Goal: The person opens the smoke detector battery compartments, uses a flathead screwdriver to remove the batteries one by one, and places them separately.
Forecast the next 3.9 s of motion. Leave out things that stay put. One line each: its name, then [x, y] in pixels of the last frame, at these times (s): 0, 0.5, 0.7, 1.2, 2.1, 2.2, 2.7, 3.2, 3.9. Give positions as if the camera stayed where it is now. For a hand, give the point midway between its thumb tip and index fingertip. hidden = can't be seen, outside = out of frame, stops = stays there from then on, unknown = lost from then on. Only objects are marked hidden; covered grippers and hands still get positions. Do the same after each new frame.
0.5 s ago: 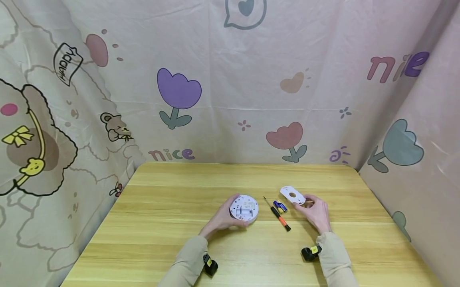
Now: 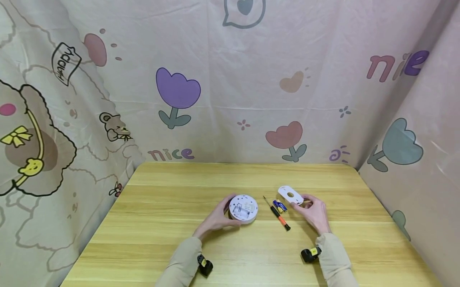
white oval mounting plate: [290, 195] [288, 194] [286, 195] [281, 195] [272, 198] [270, 198] [257, 203] [249, 205] [245, 207]
right hand: [292, 202] [290, 203] [288, 203] [284, 204] [274, 205] [273, 205] [261, 210] [253, 211] [248, 212]

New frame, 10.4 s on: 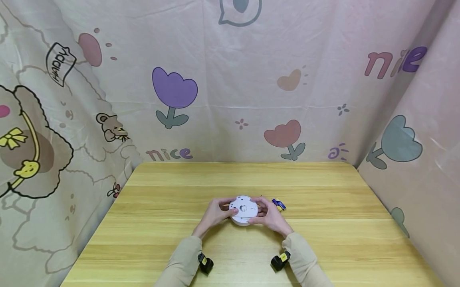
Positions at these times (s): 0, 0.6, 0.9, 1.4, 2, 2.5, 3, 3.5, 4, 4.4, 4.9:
round white smoke detector: [243, 211] [243, 212] [243, 211] [243, 212] [243, 212] [243, 212] [242, 210] [243, 206] [243, 204] [244, 204] [244, 221]
left hand: [232, 207] [230, 206] [232, 208] [233, 211] [233, 210] [232, 209] [230, 210] [230, 209] [229, 207] [230, 203] [239, 214]

